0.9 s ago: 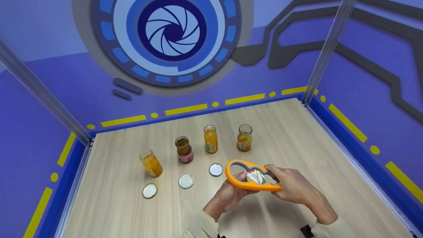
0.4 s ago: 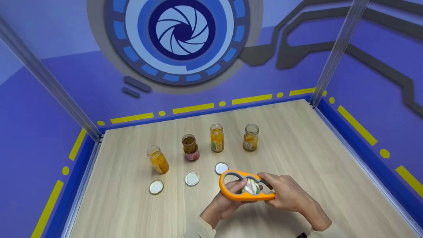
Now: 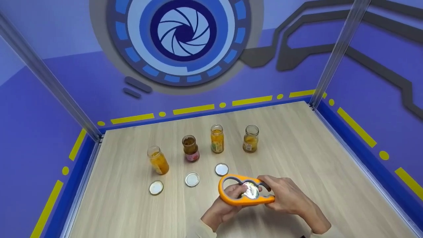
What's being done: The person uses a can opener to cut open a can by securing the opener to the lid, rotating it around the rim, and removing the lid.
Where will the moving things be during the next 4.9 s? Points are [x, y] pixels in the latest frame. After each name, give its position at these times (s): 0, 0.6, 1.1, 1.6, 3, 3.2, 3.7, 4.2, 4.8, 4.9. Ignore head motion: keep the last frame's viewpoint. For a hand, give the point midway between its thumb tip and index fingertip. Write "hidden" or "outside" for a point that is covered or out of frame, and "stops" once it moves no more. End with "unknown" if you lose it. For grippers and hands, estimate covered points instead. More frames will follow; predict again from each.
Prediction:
orange jar opener: [247, 190] [251, 183] [264, 173] [282, 163] [292, 151] [293, 151] [298, 148] [301, 150] [300, 156] [300, 156]
round metal jar lid: [251, 190] [241, 189] [234, 183] [238, 176] [252, 159] [253, 158] [254, 160] [254, 161] stops
left hand: [254, 186] [243, 179] [237, 175] [242, 168] [258, 161] [259, 160] [259, 161] [259, 161] stops
right hand: [260, 192] [266, 189] [279, 182] [296, 174] [302, 165] [303, 165] [307, 162] [311, 163] [311, 171] [311, 172]

